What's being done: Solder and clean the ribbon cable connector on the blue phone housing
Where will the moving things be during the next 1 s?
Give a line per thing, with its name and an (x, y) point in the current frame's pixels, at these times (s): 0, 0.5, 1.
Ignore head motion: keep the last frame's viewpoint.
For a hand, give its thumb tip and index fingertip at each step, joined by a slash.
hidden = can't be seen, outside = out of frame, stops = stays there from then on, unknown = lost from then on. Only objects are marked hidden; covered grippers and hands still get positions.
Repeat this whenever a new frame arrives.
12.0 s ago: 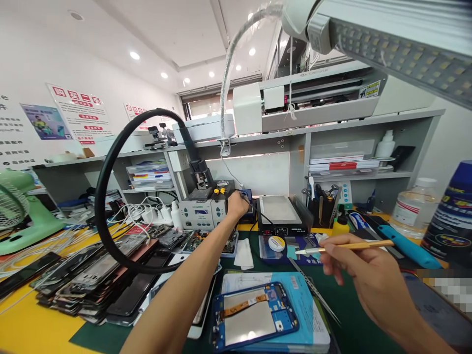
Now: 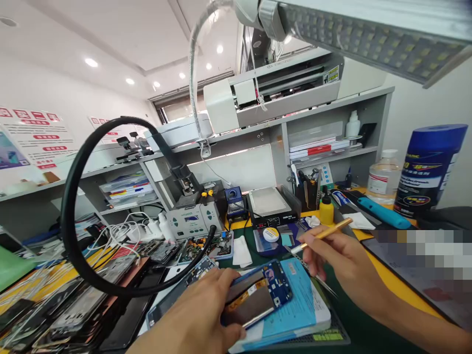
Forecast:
gold-handled craft knife: (317, 238) (332, 235) (315, 240)
blue phone housing with ribbon cable: (252, 296) (265, 297) (260, 293)
left hand: (233, 328)/(241, 291) (253, 302)/(254, 297) (248, 298)/(265, 292)
right hand: (304, 233)/(302, 248) (313, 234)/(306, 242) (286, 245)/(287, 262)

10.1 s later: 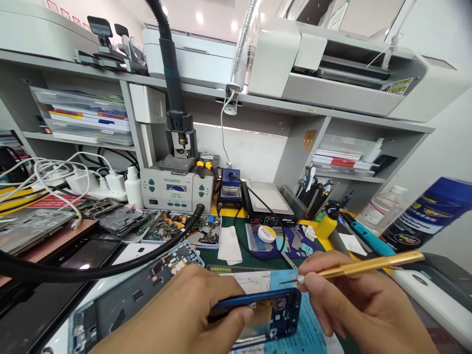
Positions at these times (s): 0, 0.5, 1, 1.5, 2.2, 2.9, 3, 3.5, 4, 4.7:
gold-handled craft knife: (354, 268) (344, 268) (337, 267) (331, 260) (319, 257) (308, 258) (308, 257) (304, 257) (303, 258) (343, 283)
blue phone housing with ribbon cable: (252, 317) (251, 317) (250, 316) (249, 318) (250, 322) (250, 328) stops
left hand: (233, 307)/(230, 336) (238, 308)/(239, 332) (237, 310)/(236, 334) (235, 309)/(231, 335) (238, 313)/(229, 333) (242, 311)/(232, 331) (242, 311)/(230, 331) (244, 312)/(236, 327) (245, 311)/(240, 328) (248, 311)/(240, 327)
right hand: (304, 274)/(297, 281) (290, 273)/(287, 263) (290, 275)/(287, 276) (289, 270)/(287, 279) (285, 266)/(285, 275) (281, 265)/(279, 272) (281, 266)/(280, 272) (281, 264)/(279, 270) (278, 265)/(276, 270) (284, 292)/(287, 293)

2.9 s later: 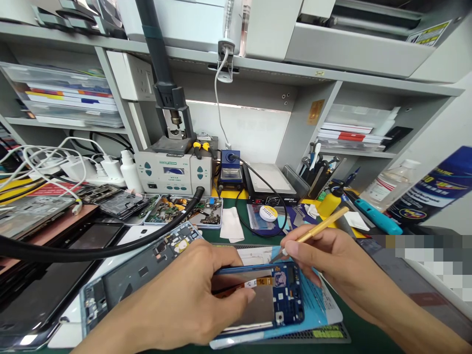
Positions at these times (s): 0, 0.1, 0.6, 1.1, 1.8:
gold-handled craft knife: (311, 233) (311, 232) (307, 232) (306, 233) (349, 255)
right hand: (283, 241)/(281, 248) (283, 242)/(282, 247) (283, 239)/(281, 245) (279, 241)/(278, 245) (286, 266)/(288, 267)

